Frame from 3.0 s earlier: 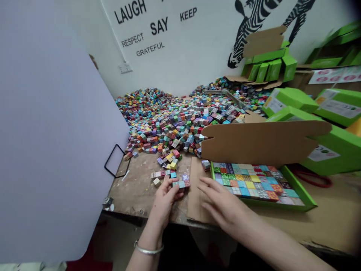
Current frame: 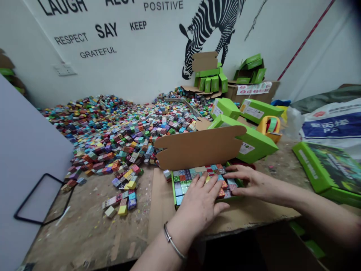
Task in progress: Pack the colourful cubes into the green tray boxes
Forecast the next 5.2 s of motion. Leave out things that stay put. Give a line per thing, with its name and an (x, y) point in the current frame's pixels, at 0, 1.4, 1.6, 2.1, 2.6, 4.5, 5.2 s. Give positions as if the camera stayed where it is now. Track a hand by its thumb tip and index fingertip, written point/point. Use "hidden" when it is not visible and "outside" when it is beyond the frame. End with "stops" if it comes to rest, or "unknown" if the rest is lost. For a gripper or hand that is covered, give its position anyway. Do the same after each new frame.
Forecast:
small purple cube piece: (132, 203) (132, 203) (132, 203) (140, 214) (226, 189) hidden hidden
left hand: (231, 207)/(223, 182) (190, 222)/(190, 208) (124, 248)/(130, 243) (120, 244)/(124, 231) (201, 214)/(194, 190) (127, 211)/(126, 195) (118, 187)/(125, 179)
right hand: (231, 190)/(222, 178) (183, 205)/(174, 200) (134, 218)/(129, 212) (140, 216)/(138, 211) (232, 189)/(222, 187) unknown

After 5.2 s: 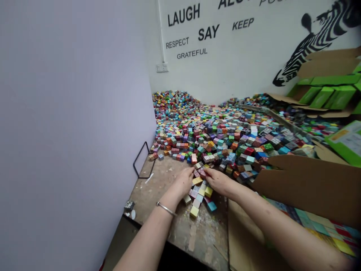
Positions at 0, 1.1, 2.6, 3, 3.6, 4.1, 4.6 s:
short stack of pale patterned cubes: (201, 172) (202, 170) outside hidden hidden hidden hidden
left hand: (191, 173)/(196, 169) (191, 180)/(189, 171) outside/(343, 250) outside/(341, 249) (323, 268)/(344, 252) outside/(352, 261) (244, 243)/(251, 226)
right hand: (206, 174)/(201, 176) (199, 177)/(201, 164) outside outside outside outside (299, 263)/(280, 247)

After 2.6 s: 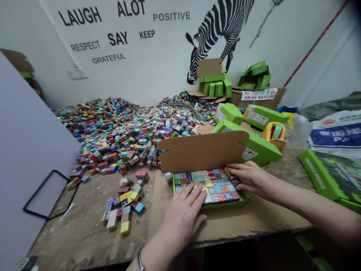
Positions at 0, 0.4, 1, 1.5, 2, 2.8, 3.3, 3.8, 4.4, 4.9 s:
row of purple cubes: (108, 210) (108, 210) (108, 210) (108, 210) (108, 210) (105, 202) (147, 200) (196, 218) (248, 191) (242, 188)
left hand: (205, 217)/(207, 193) (202, 214)/(206, 193) (199, 210)/(206, 193) (203, 215)/(207, 197) (141, 230)/(147, 212) (99, 234)/(96, 220) (147, 204)/(147, 188) (197, 222)/(191, 192) (150, 196)/(151, 184) (152, 193)/(153, 185)
right hand: (236, 183)/(224, 174) (235, 179)/(228, 170) (238, 181)/(229, 179) (232, 186)/(232, 189) (172, 221)/(167, 216) (98, 212)/(109, 196) (146, 223)/(141, 197) (198, 222)/(186, 211) (244, 192)/(241, 185) (239, 188)/(241, 187)

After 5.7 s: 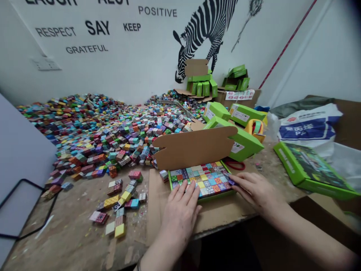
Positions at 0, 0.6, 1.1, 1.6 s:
right hand: (235, 184)/(228, 176) (234, 184)/(233, 178) (237, 181)/(232, 177) (239, 192)/(231, 178)

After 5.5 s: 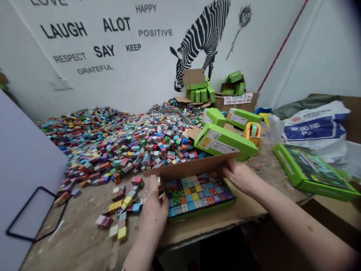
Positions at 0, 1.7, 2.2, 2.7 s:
green tray box with lid: (197, 192) (206, 195) (207, 192) (209, 198)
left hand: (164, 194)/(164, 182) (168, 210)/(169, 189) (170, 213)/(167, 191) (162, 233)/(165, 211)

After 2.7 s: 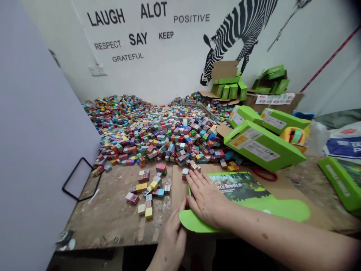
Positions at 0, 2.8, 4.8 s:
green tray box with lid: (240, 197) (227, 191) (224, 188)
right hand: (186, 196)/(186, 176) (250, 170)/(249, 174) (259, 164)/(268, 176)

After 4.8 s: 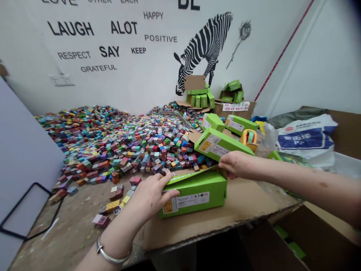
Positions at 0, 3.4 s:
green tray box with lid: (193, 193) (194, 203)
left hand: (176, 190)/(173, 174) (169, 212)/(157, 182)
right hand: (220, 165)/(226, 175) (145, 189)/(144, 177)

